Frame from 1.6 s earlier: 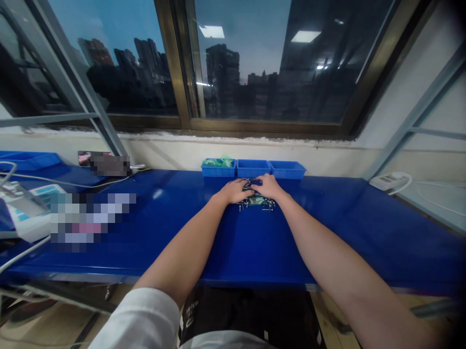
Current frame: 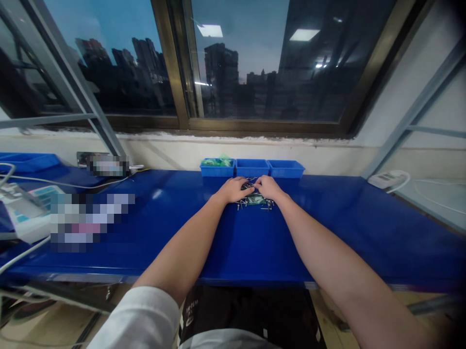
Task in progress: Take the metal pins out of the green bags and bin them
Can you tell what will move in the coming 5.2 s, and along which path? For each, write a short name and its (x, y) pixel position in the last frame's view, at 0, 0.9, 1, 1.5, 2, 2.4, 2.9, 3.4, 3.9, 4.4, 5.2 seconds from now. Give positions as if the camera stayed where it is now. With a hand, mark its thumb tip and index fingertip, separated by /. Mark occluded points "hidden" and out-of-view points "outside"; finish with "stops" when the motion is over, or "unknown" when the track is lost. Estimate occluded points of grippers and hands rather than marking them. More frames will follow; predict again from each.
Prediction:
small green plastic bag: (249, 194) (249, 194) (249, 194) (249, 194) (247, 192) (246, 190) (247, 187) (247, 183) (244, 177) (247, 176) (247, 174)
metal pin: hidden (251, 179) (252, 178) (271, 165) hidden hidden hidden hidden hidden hidden hidden
left hand: (253, 190)/(250, 182) (248, 179)/(248, 181) (249, 179)/(249, 180) (244, 179)/(241, 171) (250, 195)/(241, 176) (249, 209)/(246, 182) (258, 196)/(252, 182) (255, 191)/(252, 180) (249, 179)/(246, 172) (248, 177)/(246, 171) (241, 174)/(241, 170)
right hand: (254, 184)/(254, 187) (253, 171)/(253, 177) (256, 171)/(255, 177) (270, 174)/(274, 164) (255, 186)/(264, 169) (243, 193)/(251, 181) (249, 186)/(246, 189) (251, 177)/(249, 181) (250, 177)/(252, 176) (253, 178)/(253, 178) (257, 176)/(253, 173)

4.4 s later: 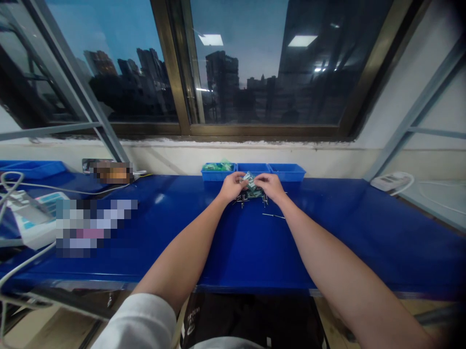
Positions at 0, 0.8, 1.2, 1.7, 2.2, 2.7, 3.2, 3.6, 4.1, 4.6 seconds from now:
small green plastic bag: (248, 179) (248, 177) (215, 162) (215, 165) hidden hidden hidden hidden hidden hidden
small green plastic bag: (255, 193) (255, 193) (255, 193) (255, 193) (255, 194) (248, 189) (251, 184) (253, 180) (253, 180) (250, 175)
left hand: (250, 181)/(248, 175) (243, 177)/(243, 174) (218, 167)/(219, 162) (220, 174)/(210, 166) (231, 179)/(227, 167) (255, 197)/(254, 189) (252, 180)/(251, 179) (251, 181)/(249, 173) (246, 182)/(251, 181) (246, 177)/(245, 173)
right hand: (254, 182)/(254, 182) (259, 180)/(254, 177) (256, 186)/(254, 179) (254, 191)/(252, 183) (251, 200)/(250, 195) (252, 189)/(251, 192) (251, 178)/(253, 181) (252, 173)/(257, 180) (262, 179)/(258, 175) (259, 177)/(256, 175)

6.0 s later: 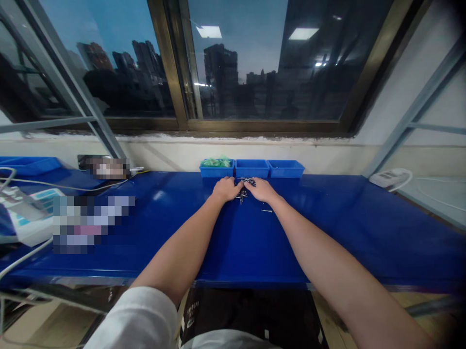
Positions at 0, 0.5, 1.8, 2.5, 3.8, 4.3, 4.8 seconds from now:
metal pin: hidden hidden (251, 179) (270, 169) hidden hidden hidden
left hand: (243, 182)/(235, 183) (249, 187)/(245, 184) (247, 180)/(247, 183) (235, 180)/(236, 175) (248, 186)/(242, 181) (251, 183)/(249, 180) (249, 180)/(248, 182)
right hand: (245, 182)/(250, 181) (255, 185)/(259, 183) (254, 179)/(254, 178) (272, 173)/(271, 168) (263, 179)/(261, 178) (254, 177)/(257, 178) (256, 177)/(255, 175)

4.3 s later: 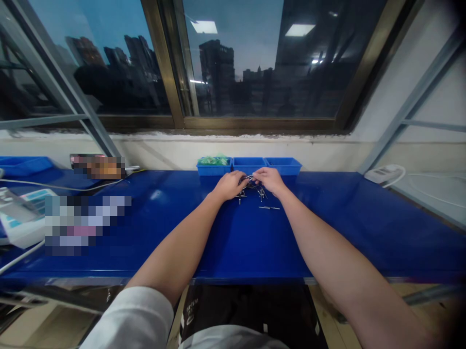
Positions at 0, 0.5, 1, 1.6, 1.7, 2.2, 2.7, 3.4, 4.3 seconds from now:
metal pin: (250, 176) (250, 176) (255, 168) hidden hidden hidden hidden hidden hidden
metal pin: hidden hidden hidden hidden hidden hidden (253, 177) (248, 177) (269, 164)
left hand: (249, 180)/(247, 178) (246, 178)/(246, 180) (242, 177)/(240, 170) (238, 180)/(236, 175) (238, 179)/(237, 176) (247, 189)/(242, 179) (249, 189)/(243, 177) (246, 180)/(246, 182) (242, 181)/(240, 174)
right hand: (252, 174)/(254, 176) (253, 175)/(253, 173) (262, 172)/(259, 166) (267, 176)/(272, 160) (268, 174)/(269, 164) (257, 185)/(256, 186) (257, 179)/(255, 180) (249, 176)/(250, 179) (268, 172)/(268, 162)

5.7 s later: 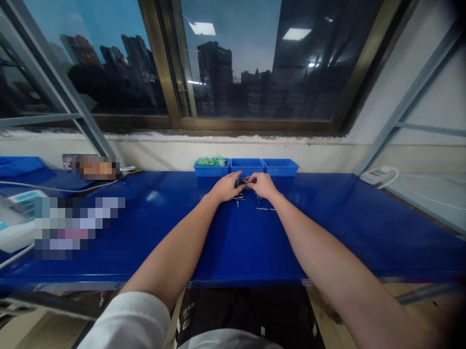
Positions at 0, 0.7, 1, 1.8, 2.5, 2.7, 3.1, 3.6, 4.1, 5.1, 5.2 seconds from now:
metal pin: (246, 181) (246, 177) (247, 177) (266, 166) hidden hidden hidden hidden hidden hidden hidden
metal pin: hidden hidden hidden hidden hidden hidden hidden (247, 179) (266, 166) hidden hidden
metal pin: (261, 208) (261, 208) (261, 208) (261, 208) (257, 205) (251, 200) hidden hidden hidden hidden hidden
left hand: (244, 187)/(243, 173) (240, 177)/(239, 182) (243, 177)/(241, 181) (241, 184)/(240, 179) (244, 180)/(242, 180) (244, 180)/(242, 180) (244, 183)/(243, 179) (245, 181)/(243, 185) (238, 177)/(235, 172) (238, 182)/(237, 179) (239, 183)/(239, 177)
right hand: (247, 185)/(248, 184) (248, 180)/(249, 179) (254, 172)/(251, 175) (265, 170)/(266, 165) (264, 205)/(263, 205) (257, 197)/(255, 197) (255, 178)/(252, 174) (247, 179)/(249, 178) (266, 169)/(267, 161) (261, 184)/(261, 185) (256, 181)/(255, 183)

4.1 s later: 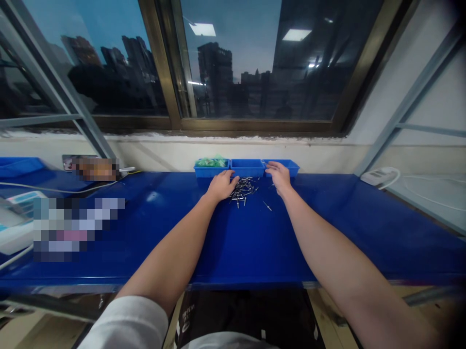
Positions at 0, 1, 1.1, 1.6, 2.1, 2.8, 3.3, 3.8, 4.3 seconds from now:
metal pin: hidden hidden hidden (245, 180) (254, 171) (268, 169) hidden hidden hidden
left hand: (238, 177)/(236, 172) (238, 183)/(237, 180) (239, 184)/(239, 178) (243, 181)/(243, 182) (243, 181)/(241, 176) (245, 184)/(247, 184) (264, 202)/(263, 203) (242, 182)/(243, 183) (245, 181)/(243, 183)
right hand: (266, 169)/(267, 162) (261, 185)/(262, 185) (257, 182)/(255, 184) (248, 180)/(249, 182) (260, 172)/(258, 172) (268, 173)/(267, 166) (264, 177)/(261, 176) (252, 177)/(252, 177) (250, 177)/(253, 180)

